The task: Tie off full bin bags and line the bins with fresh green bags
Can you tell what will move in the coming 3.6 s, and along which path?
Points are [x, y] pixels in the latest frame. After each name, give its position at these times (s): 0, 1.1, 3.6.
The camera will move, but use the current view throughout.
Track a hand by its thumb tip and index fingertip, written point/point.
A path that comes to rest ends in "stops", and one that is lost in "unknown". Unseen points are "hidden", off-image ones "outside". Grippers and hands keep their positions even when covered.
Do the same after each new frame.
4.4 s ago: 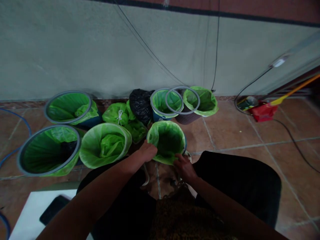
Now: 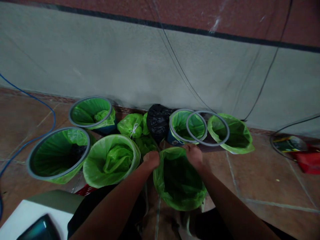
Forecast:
left hand: [156, 160]/[156, 159] [160, 160]/[161, 160] [159, 173]/[158, 170]
right hand: [186, 146]/[183, 147] [166, 147]/[166, 151] [159, 199]/[159, 184]

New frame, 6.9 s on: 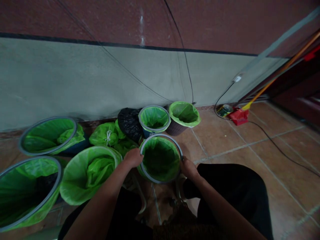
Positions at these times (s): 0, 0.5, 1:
right hand: [180, 162]/[181, 161] [178, 164]/[178, 162] [173, 152]/[176, 144]

